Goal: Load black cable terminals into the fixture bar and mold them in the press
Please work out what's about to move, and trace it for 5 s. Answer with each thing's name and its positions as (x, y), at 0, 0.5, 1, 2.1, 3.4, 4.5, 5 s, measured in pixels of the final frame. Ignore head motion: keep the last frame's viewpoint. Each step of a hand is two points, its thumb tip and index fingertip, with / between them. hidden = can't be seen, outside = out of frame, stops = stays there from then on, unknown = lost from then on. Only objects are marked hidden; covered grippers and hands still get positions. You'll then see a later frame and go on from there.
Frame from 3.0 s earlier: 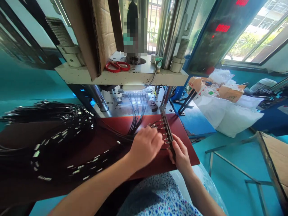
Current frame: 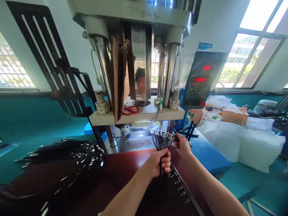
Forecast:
dark metal fixture bar: (186, 190) (186, 190) (186, 190) (186, 190) (178, 177) (149, 125) hidden
dark metal fixture bar: (166, 135) (200, 164) (191, 178) (182, 167) stops
black cable bunch with molded ends: (162, 157) (185, 177) (183, 178) (109, 157) hidden hidden hidden
black cable bunch with metal terminals: (166, 195) (166, 195) (166, 195) (166, 195) (155, 197) (129, 147) (129, 139)
left hand: (169, 150)/(169, 156) (195, 189)/(194, 194) (191, 184)/(187, 193) (120, 143)/(123, 154) (101, 172)/(111, 156) (118, 148)/(122, 150) (119, 139)/(122, 141)
right hand: (176, 133)/(176, 135) (217, 166)/(211, 167) (206, 179)/(200, 172) (202, 198)/(200, 179) (188, 204)/(183, 190) (152, 125)/(152, 124) unknown

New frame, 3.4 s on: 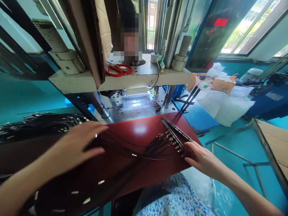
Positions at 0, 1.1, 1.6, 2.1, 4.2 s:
dark metal fixture bar: (176, 138) (144, 94) hidden hidden hidden
black cable bunch with metal terminals: (155, 153) (125, 117) (123, 109) (131, 115) (133, 117)
left hand: (98, 144)/(106, 128) (112, 119)/(117, 120) (112, 109)/(115, 111) (125, 117)/(124, 116) (137, 100)/(139, 100)
right hand: (185, 156)/(181, 147) (148, 93)/(149, 92) unknown

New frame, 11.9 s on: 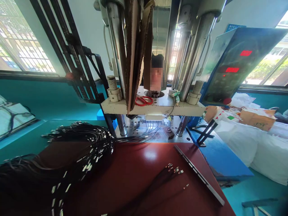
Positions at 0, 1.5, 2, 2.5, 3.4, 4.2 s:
dark metal fixture bar: (199, 174) (199, 174) (199, 174) (199, 174) hidden (193, 168)
black cable bunch with metal terminals: (160, 181) (160, 181) (160, 181) (160, 181) (167, 198) (157, 193)

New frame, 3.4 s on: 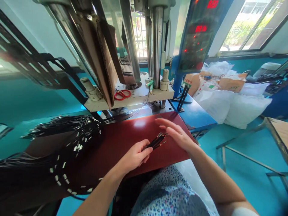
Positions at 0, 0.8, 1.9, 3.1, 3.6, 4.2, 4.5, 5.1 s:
dark metal fixture bar: hidden (172, 127) (153, 129) (152, 131) (154, 131) (150, 131) (153, 131) (149, 133)
black cable bunch with metal terminals: (148, 148) (141, 148) (151, 148) (147, 145) (144, 144) (145, 144) (141, 144) (142, 146)
left hand: (153, 147)/(150, 152) (151, 141)/(148, 142) (158, 146)/(158, 151) (157, 144)/(156, 147) (153, 139)/(150, 144) (155, 140)/(154, 145) (148, 134)/(146, 138) (152, 138)/(150, 140)
right hand: (166, 129)/(159, 121) (183, 139)/(179, 131) (160, 140)/(156, 136) (159, 141)/(156, 134) (162, 141)/(158, 135) (159, 141)/(156, 135) (160, 141)/(157, 135) (158, 142)/(155, 136)

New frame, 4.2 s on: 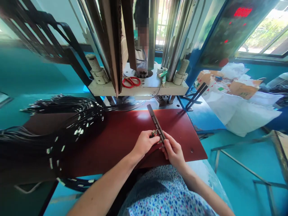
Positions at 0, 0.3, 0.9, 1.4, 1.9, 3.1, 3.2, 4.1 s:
dark metal fixture bar: (157, 127) (160, 127) (155, 129) (158, 131) (156, 131) stops
black cable bunch with metal terminals: (150, 139) (146, 139) (148, 141) (143, 140) (146, 142) (145, 142) stops
left hand: (161, 137)/(159, 141) (156, 130)/(152, 134) (159, 135)/(156, 137) (147, 129)/(147, 130) (153, 131)/(148, 134) (145, 125)/(144, 125) (148, 125)/(146, 129) (149, 125)/(147, 130)

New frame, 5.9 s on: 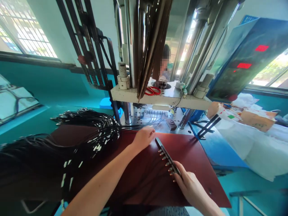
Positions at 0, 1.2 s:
dark metal fixture bar: (168, 159) (164, 154)
black cable bunch with metal terminals: (152, 171) (150, 160)
left hand: (154, 134)/(154, 135) (143, 131)/(143, 129)

